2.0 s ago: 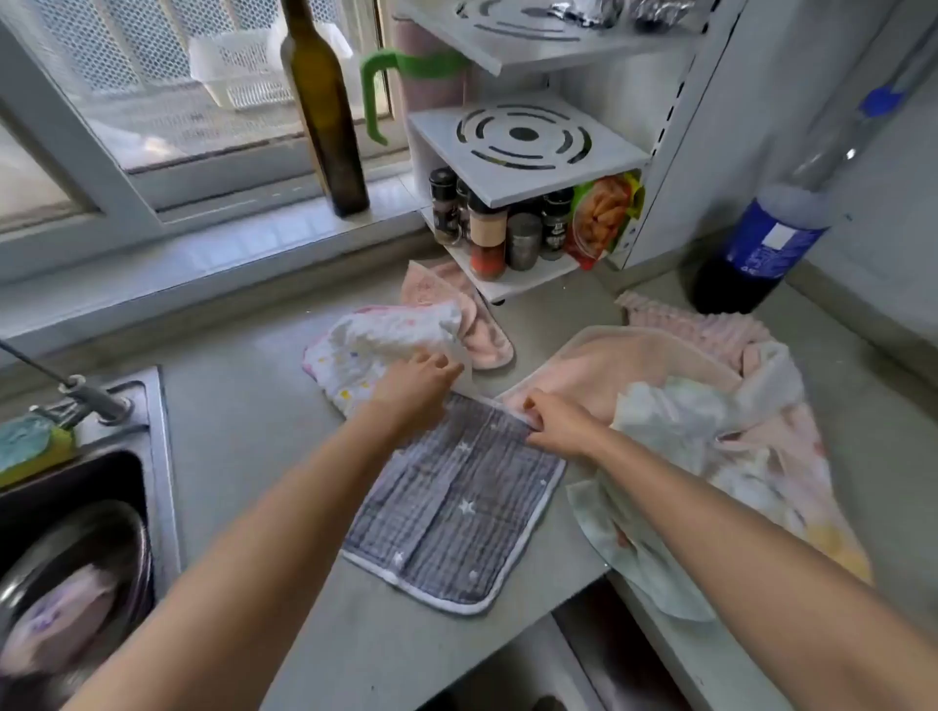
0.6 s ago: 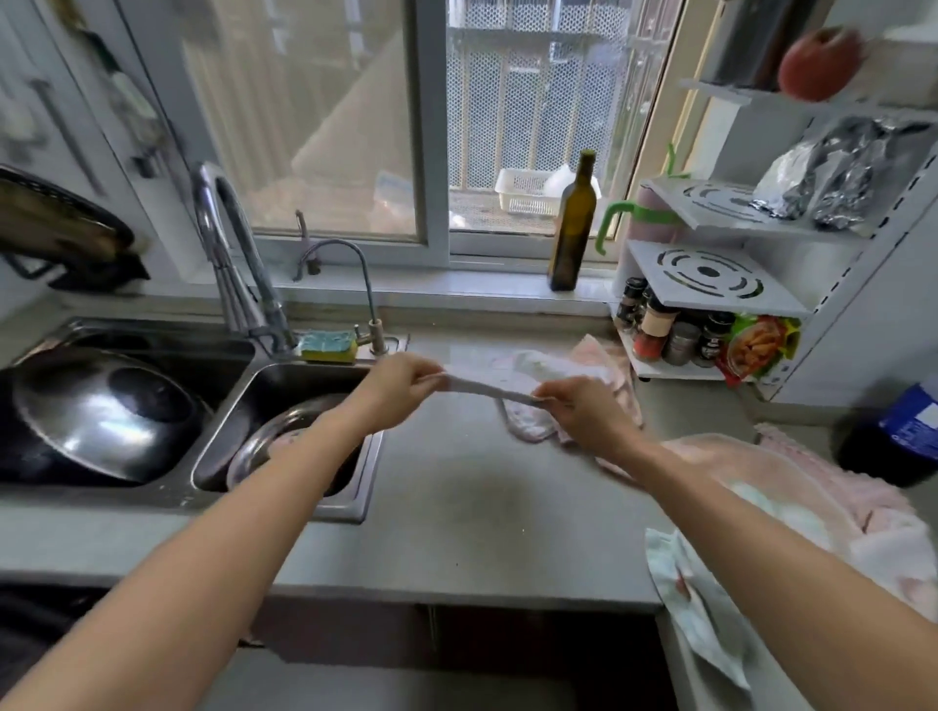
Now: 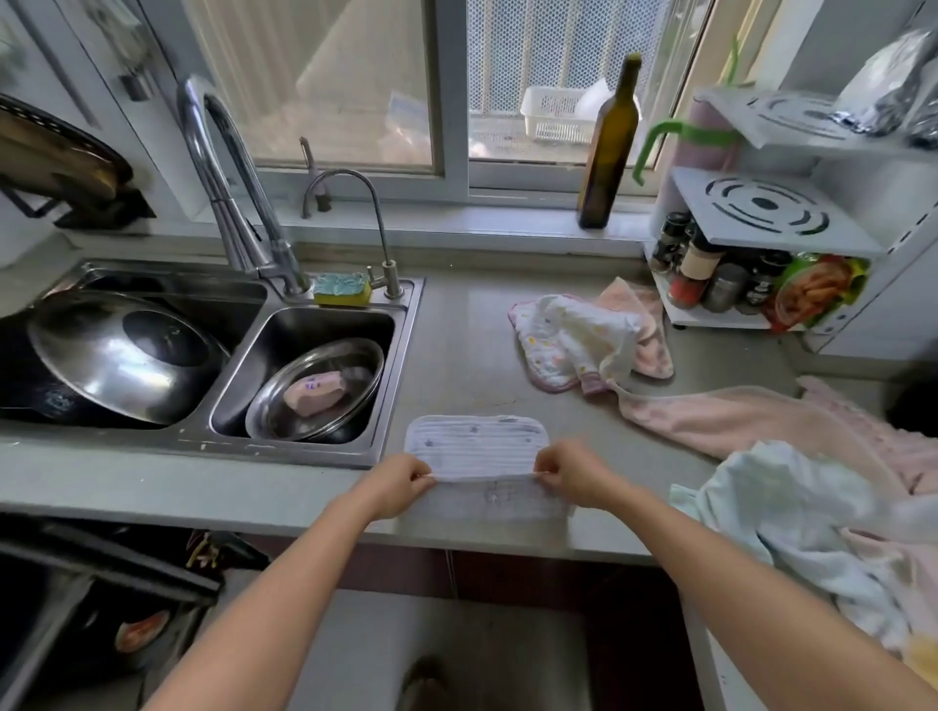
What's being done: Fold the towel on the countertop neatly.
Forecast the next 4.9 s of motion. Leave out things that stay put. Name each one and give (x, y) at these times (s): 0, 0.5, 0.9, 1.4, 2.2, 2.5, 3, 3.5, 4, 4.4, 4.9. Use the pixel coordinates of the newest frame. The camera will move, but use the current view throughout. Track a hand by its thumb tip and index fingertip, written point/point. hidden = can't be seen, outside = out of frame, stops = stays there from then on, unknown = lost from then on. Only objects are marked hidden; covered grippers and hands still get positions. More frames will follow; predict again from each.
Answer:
gray star-patterned towel: (481, 466) (476, 441) (471, 436) (488, 427) (516, 426) (493, 421) (480, 415) (486, 427) (514, 336) (504, 327) (476, 277)
left hand: (430, 477)/(412, 490) (433, 407)/(429, 421) (426, 404)/(430, 413) (487, 443)/(478, 408) (494, 429)/(485, 397) (442, 390)/(454, 401) (433, 396)/(449, 408) (476, 411)/(477, 419) (486, 344)/(491, 354) (477, 320)/(478, 333) (451, 278)/(451, 288)
right hand: (545, 477)/(541, 486) (522, 417)/(526, 423) (521, 413)/(532, 414) (524, 416)/(541, 427) (591, 415)/(595, 432) (542, 401)/(548, 407) (450, 433)/(453, 426) (512, 415)/(522, 413) (536, 324)/(549, 309) (537, 343)/(519, 329) (511, 311)/(492, 293)

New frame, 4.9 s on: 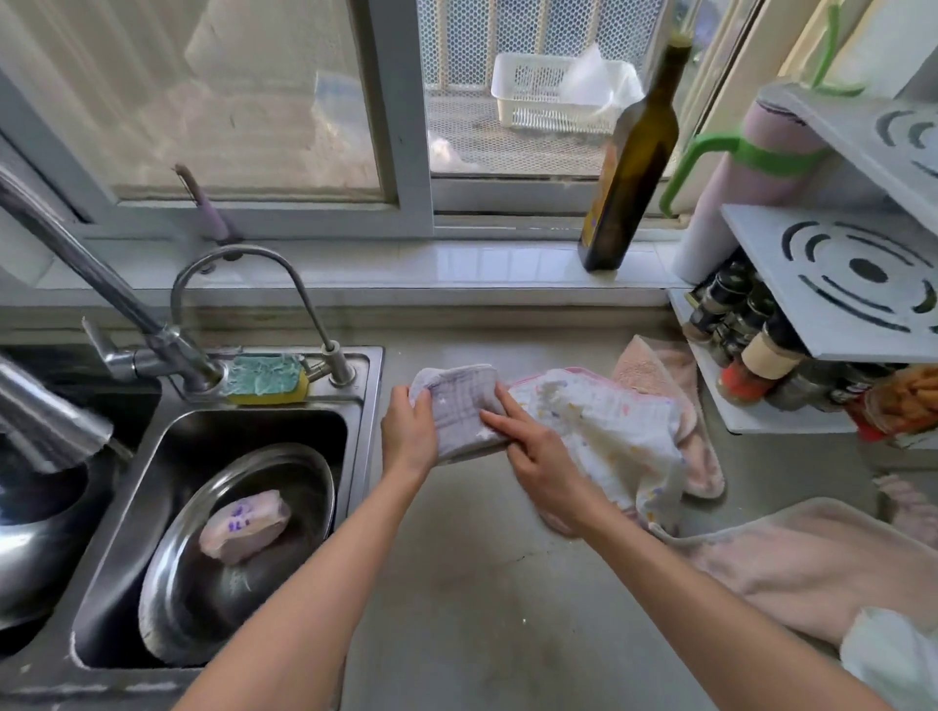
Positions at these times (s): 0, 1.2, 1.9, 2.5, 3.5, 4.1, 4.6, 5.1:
gray star-patterned towel: (460, 410) (428, 380) (433, 386) stops
white patterned towel with pink trim: (601, 437) (601, 437) (599, 451) (639, 522) (768, 702) (777, 678) outside (754, 655)
left hand: (421, 388)/(422, 403) (481, 382)/(474, 378) (571, 401)/(568, 378) (651, 374)/(652, 437) (913, 513)/(878, 493) (898, 494)/(860, 509) outside/(937, 589) (735, 467)/(715, 455)
right hand: (513, 444)/(482, 411) (537, 371)/(536, 367) (639, 453)/(650, 455) (718, 429)/(732, 438) (884, 603)/(909, 607) (894, 525)/outside (919, 593)/outside outside

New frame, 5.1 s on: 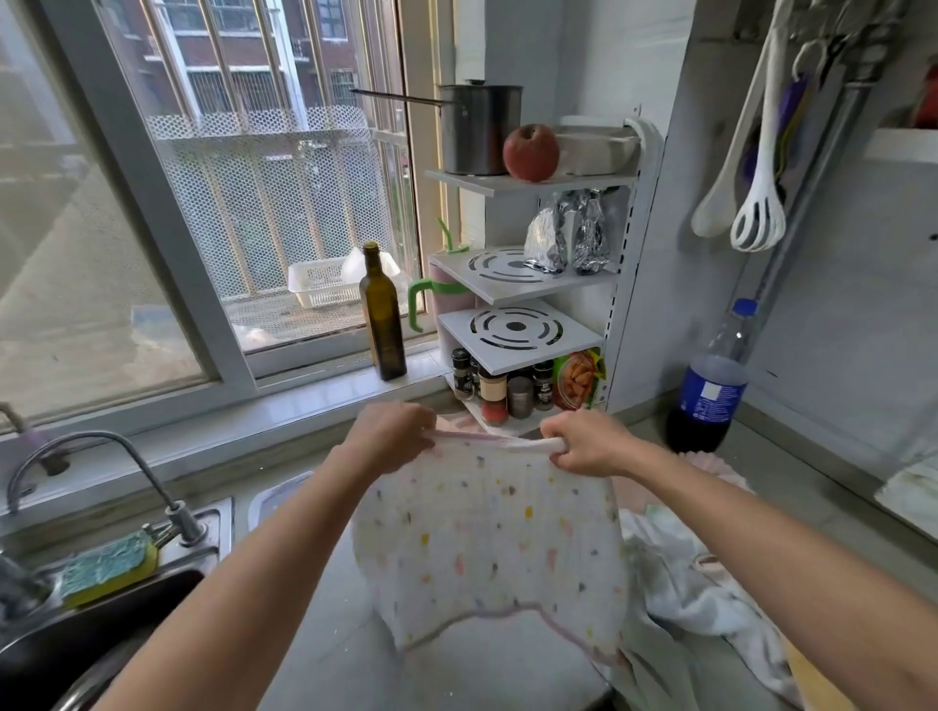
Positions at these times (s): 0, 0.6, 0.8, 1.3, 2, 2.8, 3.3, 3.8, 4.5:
white patterned towel with pink trim: (491, 535) (484, 539) (487, 599) (518, 603) (625, 584) (575, 577) (542, 571) (523, 585) (545, 603)
left hand: (438, 433)/(431, 433) (416, 581)/(414, 584) (431, 688)/(427, 676) (599, 525)/(606, 514) (674, 480)/(680, 478) (408, 558)/(400, 548) (396, 584)/(392, 583) (353, 582)/(354, 589) (580, 515)/(589, 521)
right hand: (555, 450)/(557, 452) (634, 586)/(613, 584) (607, 652)/(625, 640) (647, 567)/(649, 571) (777, 579)/(765, 570) (449, 657)/(457, 638) (413, 657)/(435, 656) (384, 677)/(377, 689) (692, 561)/(686, 564)

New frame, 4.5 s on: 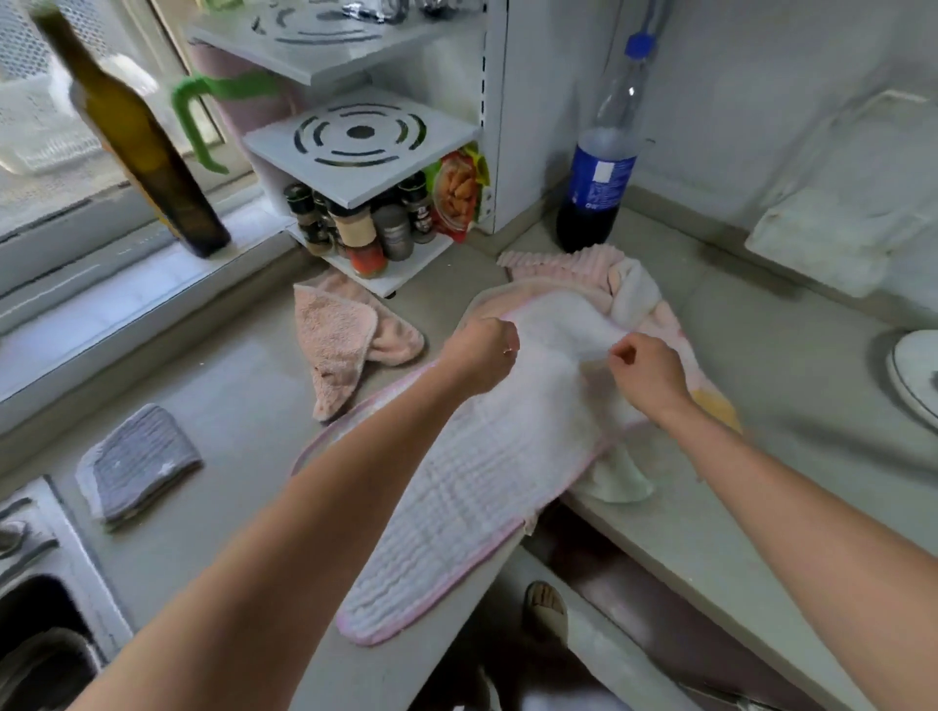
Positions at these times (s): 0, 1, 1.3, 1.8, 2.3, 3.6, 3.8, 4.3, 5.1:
white patterned towel with pink trim: (491, 447) (521, 423) (457, 468) (415, 475) (417, 482) (206, 434) (234, 417) (235, 380) (238, 447)
left hand: (506, 349)/(516, 352) (537, 296)/(543, 299) (438, 334)/(458, 329) (297, 469)/(289, 429) (291, 478)/(291, 471) outside outside (83, 429)/(43, 435) (0, 441)/(14, 434)
right hand: (618, 357)/(613, 362) (597, 334)/(595, 328) (481, 394)/(482, 390) (355, 538)/(350, 534) (329, 616)/(345, 583) (297, 327)/(300, 333) (285, 285)/(293, 284) (276, 225)/(288, 227) (306, 309)/(297, 308)

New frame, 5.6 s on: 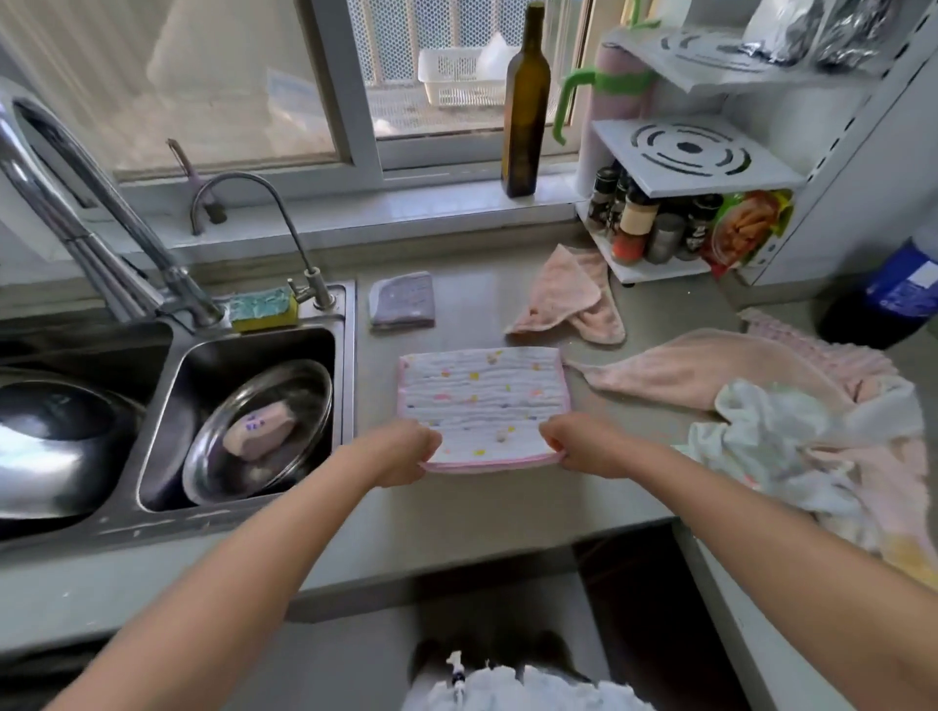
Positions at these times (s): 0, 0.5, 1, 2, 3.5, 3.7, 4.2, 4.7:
white patterned towel with pink trim: (484, 408) (490, 448) (491, 421) (491, 416) (474, 409) (508, 411) (534, 412) (538, 406)
left hand: (416, 463)/(420, 458) (421, 530)/(419, 519) (428, 390)/(421, 389) (447, 396)/(454, 372) (415, 361)/(415, 379) (472, 355)/(479, 360) (540, 388)/(541, 385) (507, 384)/(540, 366)
right hand: (565, 455)/(560, 448) (571, 518)/(570, 504) (550, 386)/(553, 381) (530, 388)/(535, 363) (482, 403)/(485, 372) (550, 384)/(567, 376) (553, 397)/(565, 395) (551, 387)/(552, 381)

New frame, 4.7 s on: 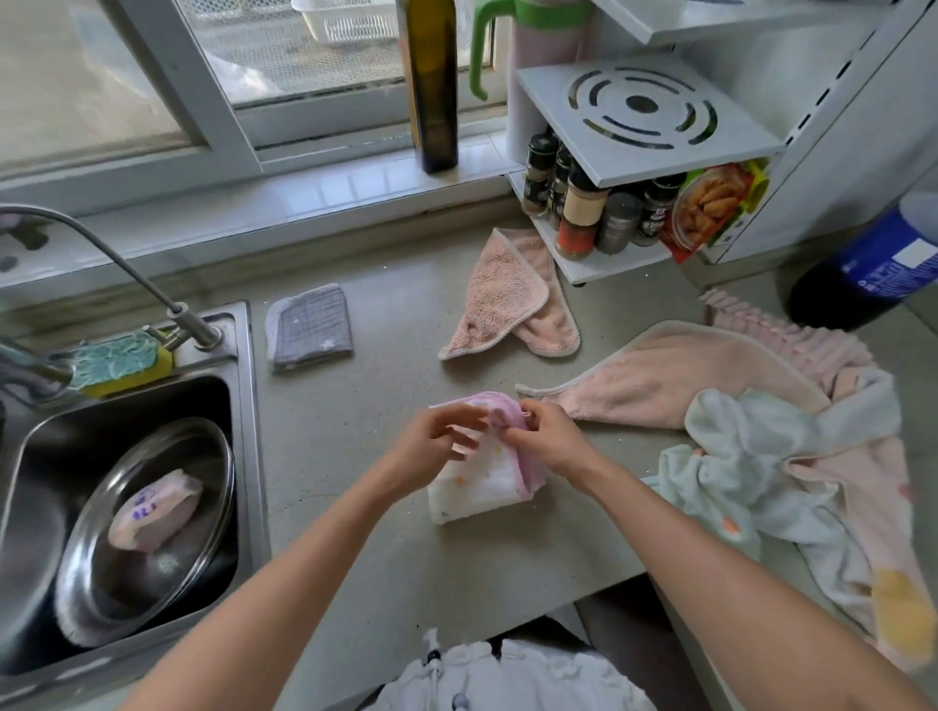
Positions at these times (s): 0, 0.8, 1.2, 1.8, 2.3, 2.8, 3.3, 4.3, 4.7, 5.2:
white patterned towel with pink trim: (484, 462) (446, 389) (433, 371) (403, 344) (408, 331) (390, 292) (394, 282) stops
small peach fluffy towel: (513, 295) (513, 295) (513, 295) (513, 295) (513, 295) (513, 295) (513, 295) (503, 277) (526, 302) (465, 376)
left hand: (444, 439)/(481, 412) (403, 363)/(402, 361) (388, 354)/(378, 380) (361, 325)/(335, 310) (368, 348)/(379, 331) (368, 310)/(368, 276) (370, 278)/(371, 263) (435, 315)/(434, 298) (451, 341)/(464, 337) (355, 315)/(374, 322)
right hand: (498, 435)/(499, 425) (431, 314)/(452, 318) (434, 293)/(461, 299) (425, 293)/(428, 312) (435, 289)/(446, 273) (420, 240)/(432, 236) (420, 257)/(406, 239) (469, 305)/(463, 295) (514, 331)/(492, 320) (479, 356)/(510, 350)

